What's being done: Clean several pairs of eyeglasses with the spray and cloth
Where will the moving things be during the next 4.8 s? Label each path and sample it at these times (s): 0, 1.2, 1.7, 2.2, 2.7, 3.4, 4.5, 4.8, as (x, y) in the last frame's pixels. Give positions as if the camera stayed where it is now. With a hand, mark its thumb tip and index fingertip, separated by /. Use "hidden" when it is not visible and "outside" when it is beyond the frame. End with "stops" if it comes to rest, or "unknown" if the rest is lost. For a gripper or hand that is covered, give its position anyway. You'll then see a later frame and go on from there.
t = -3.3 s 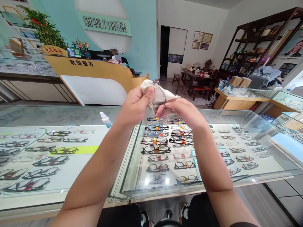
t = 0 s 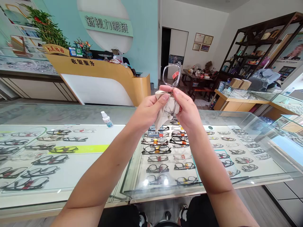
clear gray-framed eyeglasses: (172, 86) (175, 84) (177, 86) (176, 85) (178, 86) (179, 84) (175, 85) (176, 85)
cream cleaning cloth: (166, 108) (167, 103) (171, 105) (169, 104) (172, 104) (172, 106) (168, 103) (171, 104)
left hand: (173, 93)/(172, 104) (172, 94)/(170, 105) (179, 111)/(179, 107) (173, 94)/(172, 107) (183, 112)/(179, 105) (182, 113)/(180, 107) (178, 97)/(175, 101) (172, 94)/(175, 107)
right hand: (170, 88)/(159, 88) (175, 89)/(160, 91) (181, 86)/(168, 89) (175, 86)/(161, 93) (180, 85)/(167, 93) (182, 84)/(166, 94) (177, 86)/(162, 96) (177, 86)/(164, 93)

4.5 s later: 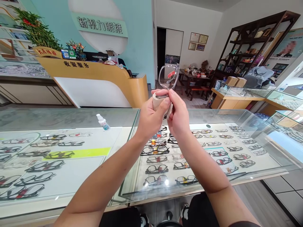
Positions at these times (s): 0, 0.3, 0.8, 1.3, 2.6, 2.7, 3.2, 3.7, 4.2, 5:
clear gray-framed eyeglasses: (169, 85) (170, 86) (170, 85) (174, 85) (170, 90) (170, 91) (169, 104) (154, 81) (159, 81) (161, 82)
cream cleaning cloth: (161, 103) (163, 105) (162, 104) (166, 105) (128, 128) stops
left hand: (172, 98)/(170, 102) (166, 94)/(170, 107) (172, 98)/(170, 104) (165, 95)/(168, 105) (141, 114)/(131, 114) (139, 107)/(131, 106) (164, 113)/(156, 86) (140, 86)/(125, 68) (151, 90)/(135, 75) (153, 94)/(138, 74)
right hand: (170, 86)/(157, 96) (170, 86)/(158, 94) (170, 87)/(156, 96) (174, 85)/(162, 89) (172, 91)/(165, 106) (171, 92)/(165, 107) (170, 102)/(169, 121) (174, 95)/(181, 75) (175, 92)/(182, 75) (178, 92)/(183, 81)

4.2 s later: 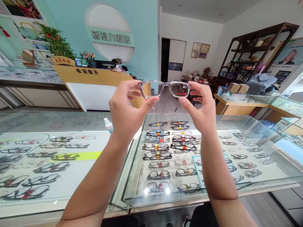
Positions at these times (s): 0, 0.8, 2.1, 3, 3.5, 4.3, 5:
left hand: (159, 98)/(145, 84) (160, 101)/(147, 83) (159, 99)/(147, 80) (148, 95)/(141, 79) (150, 94)/(144, 81) (159, 98)/(145, 83) (149, 95)/(139, 77)
right hand: (180, 99)/(186, 84) (183, 99)/(187, 88) (180, 99)/(186, 91) (182, 97)/(184, 85) (183, 96)/(185, 85) (185, 94)/(185, 89) (178, 102)/(185, 83)

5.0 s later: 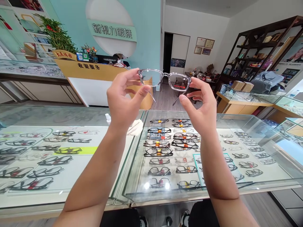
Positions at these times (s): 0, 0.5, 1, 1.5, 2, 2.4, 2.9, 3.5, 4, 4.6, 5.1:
clear gray-framed eyeglasses: (165, 80) (170, 83) (164, 82) (163, 83) (168, 86) (169, 87) (169, 87) (165, 84) (164, 83) (168, 87) (167, 86)
left hand: (151, 90)/(140, 70) (160, 98)/(143, 72) (152, 97)/(136, 71) (155, 97)/(136, 70) (167, 102)/(140, 75) (168, 101)/(141, 75) (167, 102)/(140, 77) (159, 97)/(140, 71) (154, 96)/(138, 72) (165, 101)/(140, 75) (165, 99)/(141, 74)
right hand: (181, 99)/(189, 78) (181, 98)/(192, 76) (179, 98)/(186, 75) (178, 98)/(185, 78) (182, 94)/(188, 80) (185, 93)/(188, 80) (185, 92)/(188, 82) (188, 92)/(187, 80) stops

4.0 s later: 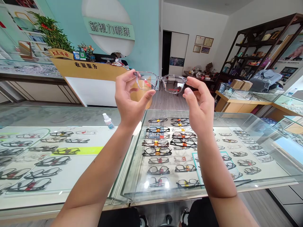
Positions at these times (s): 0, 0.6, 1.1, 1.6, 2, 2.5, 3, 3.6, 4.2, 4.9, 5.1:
left hand: (151, 95)/(135, 71) (163, 101)/(137, 73) (163, 98)/(138, 72) (156, 92)/(139, 75) (155, 91)/(139, 77) (158, 92)/(139, 77) (155, 91)/(139, 75) (154, 95)/(137, 76) (155, 93)/(137, 75) (149, 100)/(133, 72) (157, 103)/(133, 74)

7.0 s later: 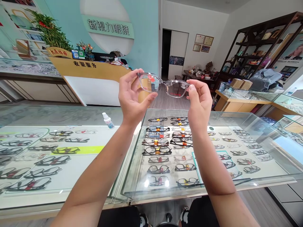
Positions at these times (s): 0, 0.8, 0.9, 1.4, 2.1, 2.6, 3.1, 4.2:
clear gray-framed eyeglasses: (164, 86) (166, 90) (168, 94) (169, 101) (166, 99) (164, 89) (160, 93) (159, 122)
left hand: (158, 96)/(139, 69) (161, 101)/(143, 75) (164, 103)/(149, 78) (168, 107)/(162, 82) (165, 110)/(160, 79) (169, 98)/(169, 99) (159, 95)/(158, 98) (158, 122)/(157, 125)
right hand: (191, 86)/(187, 83) (191, 87)/(184, 83) (183, 91)/(179, 90) (174, 101)/(172, 104) (168, 101)/(167, 103) (169, 95)/(166, 96) (159, 105)/(161, 110) (166, 93)/(185, 112)

